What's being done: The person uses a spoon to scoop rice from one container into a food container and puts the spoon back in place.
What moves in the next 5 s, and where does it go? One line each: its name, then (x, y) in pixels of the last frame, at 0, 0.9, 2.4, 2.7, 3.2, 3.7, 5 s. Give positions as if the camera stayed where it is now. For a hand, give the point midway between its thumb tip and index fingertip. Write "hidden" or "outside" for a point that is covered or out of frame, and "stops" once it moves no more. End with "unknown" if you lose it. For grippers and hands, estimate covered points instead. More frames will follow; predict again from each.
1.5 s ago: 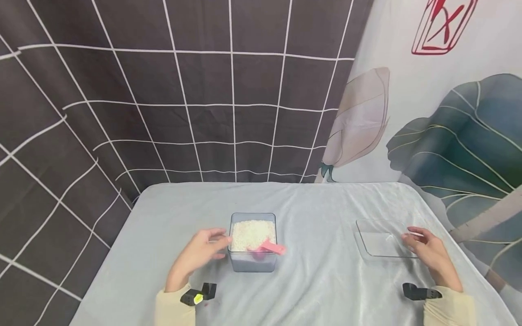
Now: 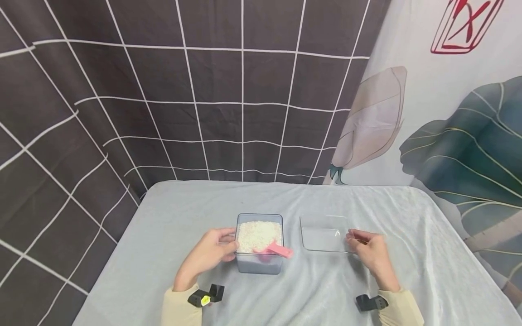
pink plastic scoop: (271, 249) (271, 249) (274, 240) (275, 239) (276, 238) (277, 237) (276, 231)
shallow clear food container: (327, 234) (319, 234) (314, 229) stops
right hand: (353, 237) (346, 229) (289, 238) (294, 235) (299, 232) (304, 227) (307, 225)

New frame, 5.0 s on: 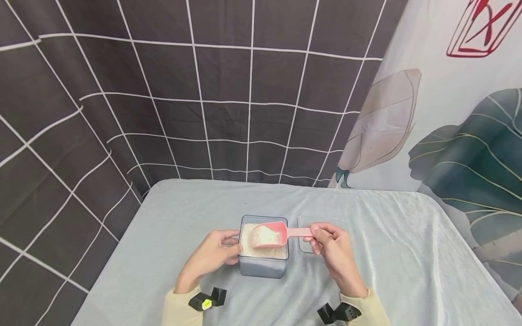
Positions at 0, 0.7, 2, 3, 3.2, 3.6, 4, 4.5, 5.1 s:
pink plastic scoop: (281, 234) (296, 227) (337, 230) (336, 226) (332, 222) (320, 224) (296, 234) (278, 242) (268, 245)
right hand: (313, 230) (331, 224) (373, 226) (370, 222) (369, 221) (360, 221) (334, 228) (308, 236) (296, 240)

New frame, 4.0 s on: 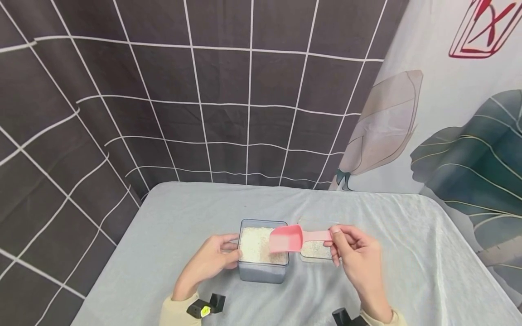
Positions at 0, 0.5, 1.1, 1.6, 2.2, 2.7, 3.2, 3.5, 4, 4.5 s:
pink plastic scoop: (296, 238) (277, 247) (268, 249) (269, 249) (270, 245) (273, 242) (278, 240) (282, 237) (302, 230) (326, 224)
right hand: (335, 232) (309, 241) (297, 245) (298, 245) (302, 244) (305, 241) (310, 240) (316, 239) (338, 233) (363, 228)

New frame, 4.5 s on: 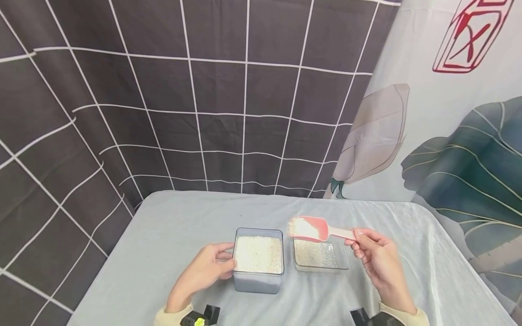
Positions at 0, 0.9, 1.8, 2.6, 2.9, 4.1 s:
pink plastic scoop: (321, 230) (345, 238) (339, 249) (339, 242) (339, 239) (315, 235)
right hand: (357, 234) (381, 240) (367, 249) (361, 238) (367, 237) (349, 234)

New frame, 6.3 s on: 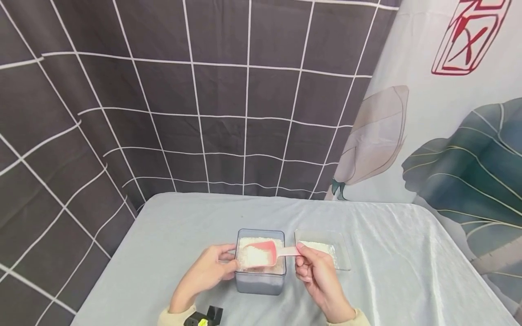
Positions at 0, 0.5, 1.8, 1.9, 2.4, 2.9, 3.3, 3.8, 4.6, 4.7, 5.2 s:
pink plastic scoop: (270, 254) (279, 248) (339, 229) (343, 231) (343, 240) (340, 239) (325, 239) (299, 247) (276, 257) (275, 258) (264, 261)
right hand: (302, 253) (312, 247) (374, 235) (378, 235) (370, 238) (367, 236) (358, 236) (331, 245) (300, 259) (299, 259) (289, 265)

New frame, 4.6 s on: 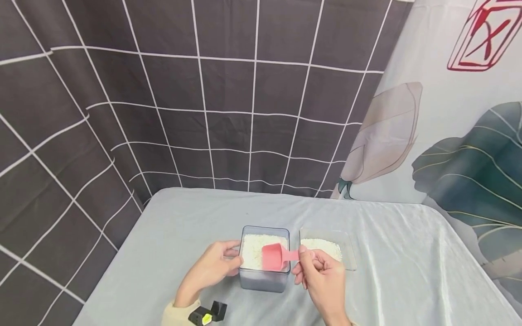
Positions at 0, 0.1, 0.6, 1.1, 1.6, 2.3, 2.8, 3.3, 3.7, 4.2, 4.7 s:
pink plastic scoop: (280, 256) (279, 256) (268, 259) (265, 258) (270, 257) (281, 249) (288, 245) (300, 240) (315, 235) (333, 232) (353, 235)
right hand: (305, 259) (304, 259) (293, 264) (293, 265) (301, 256) (315, 250) (324, 247) (335, 245) (351, 240) (371, 238) (389, 238)

